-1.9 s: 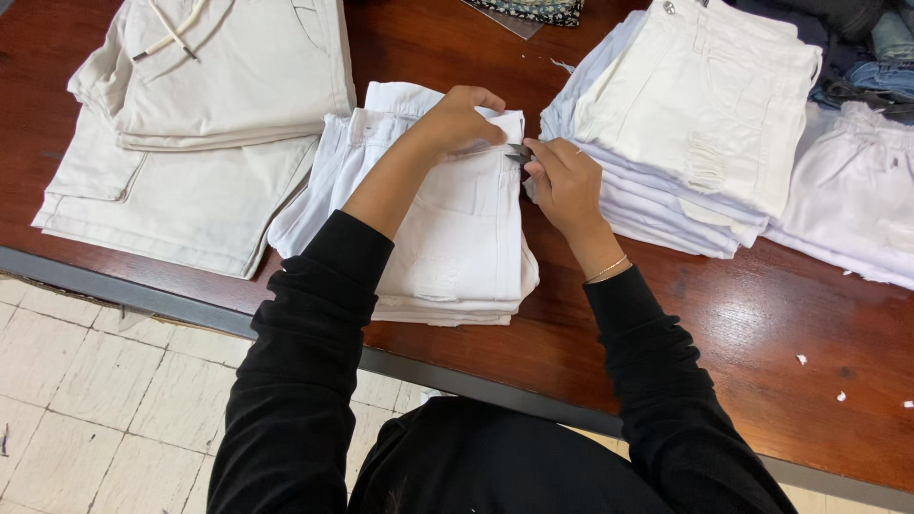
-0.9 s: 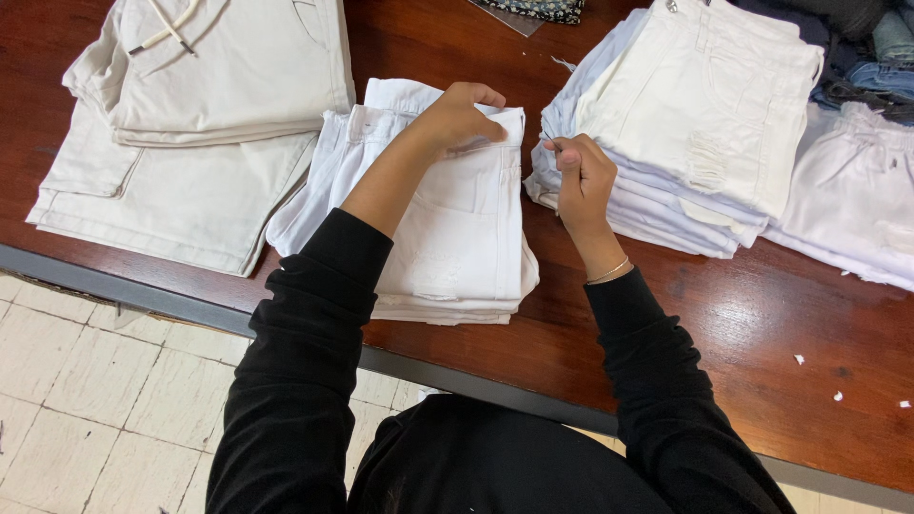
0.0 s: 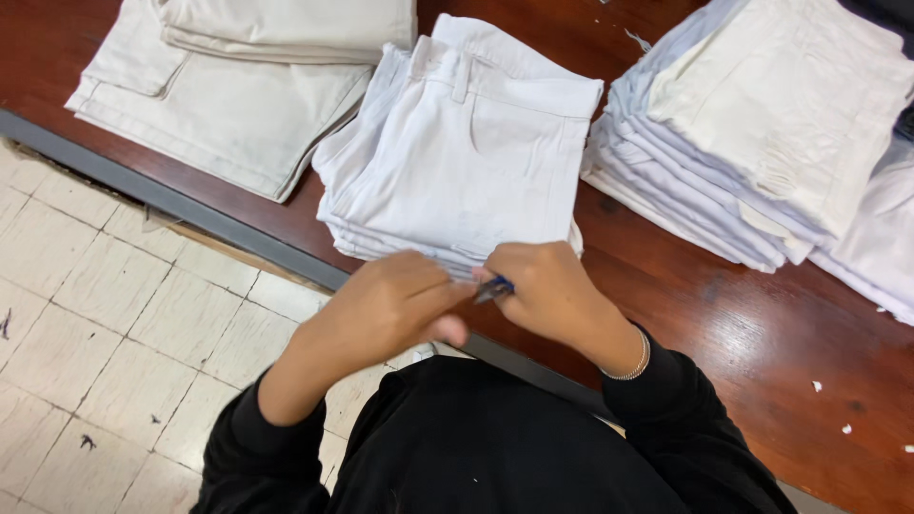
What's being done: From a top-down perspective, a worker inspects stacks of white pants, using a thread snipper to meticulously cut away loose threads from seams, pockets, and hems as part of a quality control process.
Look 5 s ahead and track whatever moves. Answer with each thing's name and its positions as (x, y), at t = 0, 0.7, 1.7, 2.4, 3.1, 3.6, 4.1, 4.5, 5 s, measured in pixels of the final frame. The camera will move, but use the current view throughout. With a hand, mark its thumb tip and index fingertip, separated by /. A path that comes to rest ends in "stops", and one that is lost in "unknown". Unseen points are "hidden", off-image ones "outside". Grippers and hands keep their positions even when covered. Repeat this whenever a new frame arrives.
thread snipper with cord loop: (494, 288) (397, 252) (363, 190) (355, 195) (359, 196) (359, 197) (358, 199) (348, 233) (458, 360)
left hand: (472, 347)/(475, 294) (298, 271)/(300, 253) (375, 212)/(375, 204) (373, 216)/(366, 212) (381, 215)/(372, 210) (381, 215)/(372, 209) (382, 215)/(373, 209) (343, 205)/(343, 208) (380, 206)/(358, 209)
right hand: (492, 280)/(498, 289) (400, 265)/(407, 250) (370, 194)/(364, 180) (355, 190)/(370, 185) (362, 188)/(372, 186) (364, 189)/(376, 187) (367, 189)/(380, 188) (369, 264)/(353, 232) (495, 343)/(448, 348)

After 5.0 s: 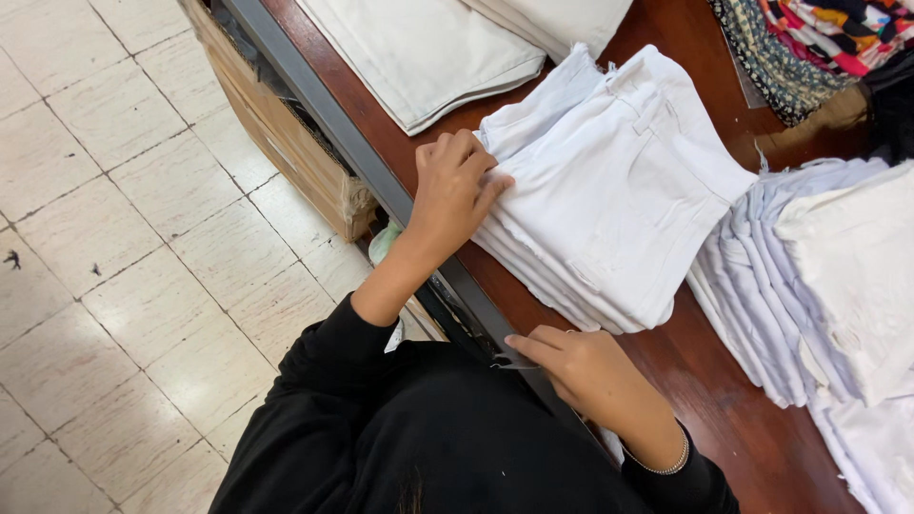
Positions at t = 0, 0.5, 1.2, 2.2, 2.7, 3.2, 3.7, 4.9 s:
thread snipper with cord loop: (514, 360) (636, 359) (621, 348) outside outside outside outside outside
cream ripped denim shorts: (860, 278) (860, 278) (860, 278) (669, 472) (598, 431) (574, 495) outside outside
left hand: (511, 184)/(493, 177) (528, 171)/(496, 170) (597, 236)/(588, 172) (639, 440)/(646, 373) (552, 454)/(605, 479) outside/(567, 485) outside outside
right hand: (556, 360)/(511, 345) (623, 348)/(617, 326) (617, 357)/(622, 318) outside outside outside outside outside

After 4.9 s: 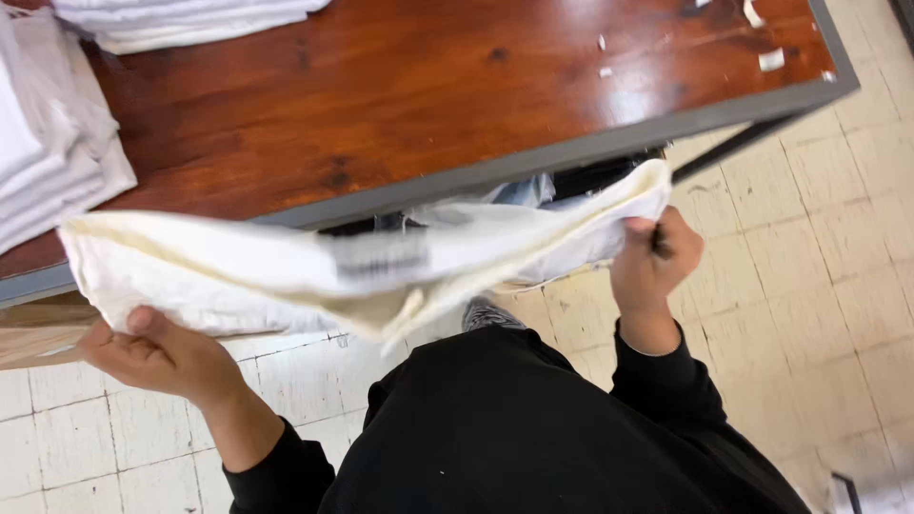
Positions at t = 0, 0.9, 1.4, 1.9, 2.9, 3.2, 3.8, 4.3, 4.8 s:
thread snipper with cord loop: (658, 240) (543, 19) (415, 44) (444, 25) (432, 31) (439, 47) (426, 74) (444, 93) (442, 178)
cream ripped denim shorts: (378, 278) (414, 122) (414, 122) (407, 112) (403, 109) (396, 102) (398, 108) (401, 107) (407, 119)
left hand: (142, 316)/(138, 316) (248, 133)/(246, 141) (403, 88)/(398, 67) (390, 79)/(400, 68) (398, 70)/(400, 70) (395, 76)/(395, 76) (403, 71)/(397, 92) (391, 121)/(385, 123) (382, 143)/(393, 135)
right hand: (630, 215)/(628, 242) (526, 34)/(535, 20) (406, 63)/(404, 57) (413, 43)/(414, 48) (399, 41)/(400, 42) (409, 49)/(411, 60) (407, 56)/(410, 69) (432, 78)/(420, 77) (438, 161)/(433, 165)

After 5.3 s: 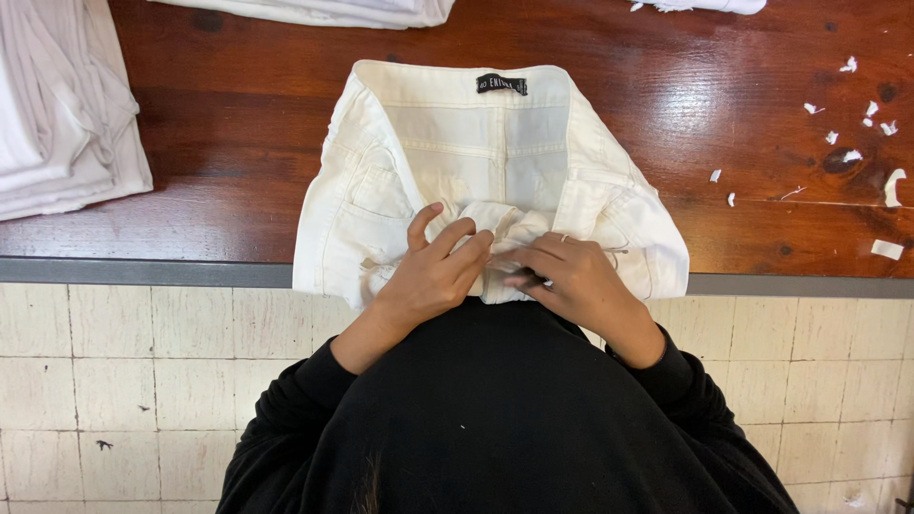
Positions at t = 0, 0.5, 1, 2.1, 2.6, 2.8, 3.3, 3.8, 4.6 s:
thread snipper with cord loop: (526, 278) (504, 252) (500, 249) (507, 254) (513, 263) (653, 214) (631, 201) (662, 158) (713, 60)
cream ripped denim shorts: (490, 197) (488, 194) (488, 191) (481, 191) (489, 191) (488, 191) (488, 191) (494, 189) (490, 174)
left hand: (488, 254)/(486, 257) (489, 262)/(480, 259) (485, 252)/(478, 257) (484, 253)/(474, 250) (461, 259)/(458, 261) (323, 271)/(337, 276) (180, 354)/(145, 316) (321, 259)/(303, 265) unknown
right hand: (510, 281)/(511, 261) (506, 264)/(512, 248) (505, 255)/(509, 252) (488, 246)/(487, 248) (503, 246)/(502, 251) (637, 192)/(628, 202) (613, 195)/(599, 190) (638, 168)/(667, 176) (704, 56)/(711, 46)

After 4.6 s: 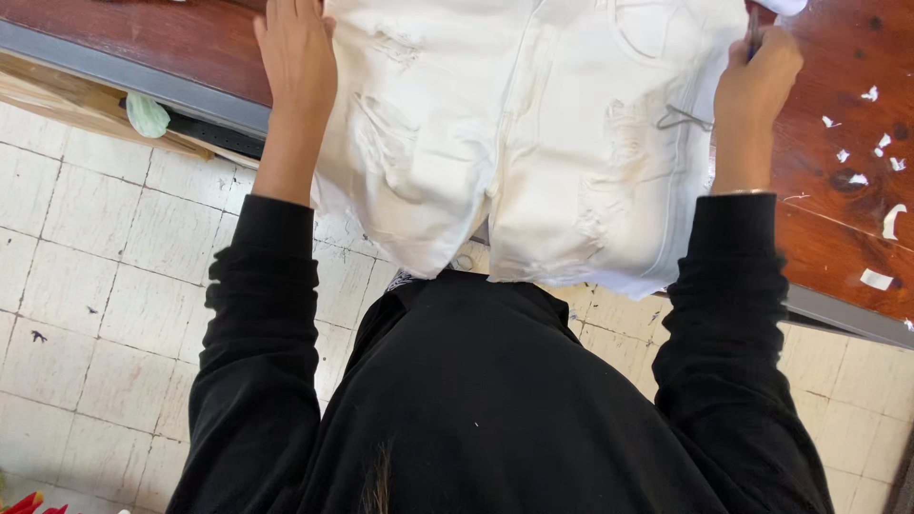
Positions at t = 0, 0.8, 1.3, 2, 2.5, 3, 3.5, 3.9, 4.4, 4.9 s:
thread snipper with cord loop: (753, 34) (464, 272) (488, 322) (634, 345) (658, 321) (687, 344) (694, 351) (709, 345) (682, 351) (683, 350)
cream ripped denim shorts: (514, 121) (510, 148) (488, 211) (509, 181) (517, 183) (527, 222) (533, 216) (536, 222) (532, 215) (534, 230)
right hand: (745, 29)/(753, 20) (436, 272)/(434, 256) (467, 314)/(465, 307) (610, 335)/(623, 318) (633, 314)/(635, 305) (663, 342)/(658, 332) (664, 345)/(667, 340) (668, 344)/(672, 345) (644, 356)/(658, 323) (647, 350)/(650, 322)

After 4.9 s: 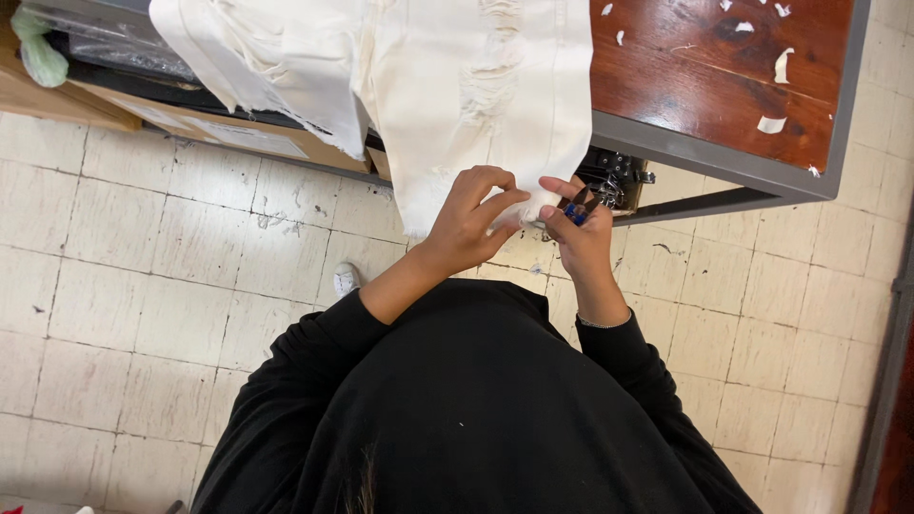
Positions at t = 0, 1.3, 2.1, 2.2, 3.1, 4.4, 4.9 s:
thread snipper with cord loop: (578, 208) (455, 311) hidden hidden outside (858, 84) outside
cream ripped denim shorts: (407, 89) (377, 53) (343, 109) (328, 112) (540, 57) (470, 44) outside
left hand: (526, 224)/(527, 207) (580, 93)/(539, 15) (22, 10)/outside outside outside outside outside
right hand: (543, 213)/(547, 188) (455, 308)/(453, 317) (556, 127)/(553, 90) (578, 117)/(576, 81) (875, 73)/(900, 40) (815, 41)/(791, 83) outside/(676, 8)

